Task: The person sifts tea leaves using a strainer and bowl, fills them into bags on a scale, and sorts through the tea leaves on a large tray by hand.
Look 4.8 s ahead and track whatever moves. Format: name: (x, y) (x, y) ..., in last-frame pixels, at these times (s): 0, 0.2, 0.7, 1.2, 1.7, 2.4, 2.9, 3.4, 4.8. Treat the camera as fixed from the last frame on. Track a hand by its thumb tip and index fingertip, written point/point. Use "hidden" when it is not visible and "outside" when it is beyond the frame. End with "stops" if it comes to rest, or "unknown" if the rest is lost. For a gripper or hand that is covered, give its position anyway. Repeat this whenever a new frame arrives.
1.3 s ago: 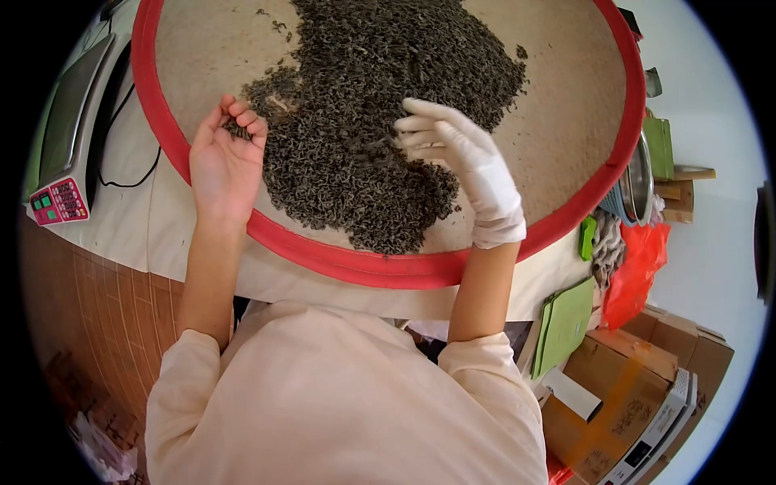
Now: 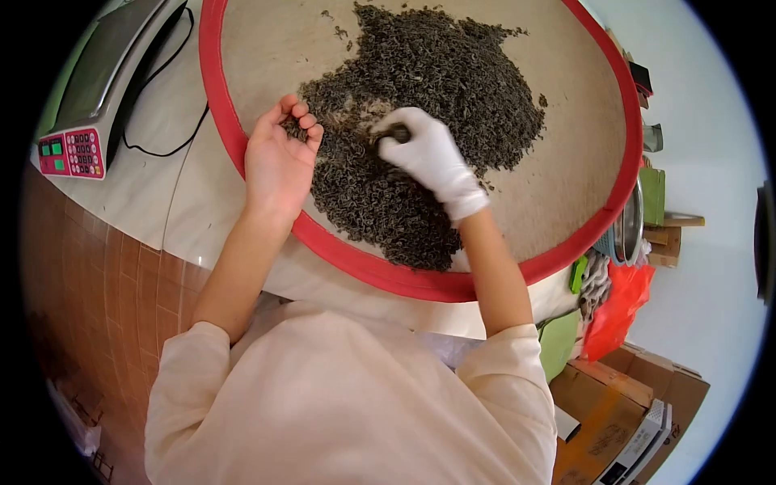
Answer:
pile of dried tea leaves: (382, 194) (390, 193) (390, 195) (396, 197) (399, 197) (395, 196) (382, 198) (394, 197) (397, 188)
right hand: (386, 145)/(382, 126) (446, 166)/(429, 148) (459, 184)/(435, 162) (508, 214)/(498, 200) (466, 192)/(455, 173) (465, 248)/(452, 241) (389, 150)/(393, 141) (444, 145)/(423, 141) (464, 237)/(446, 221)

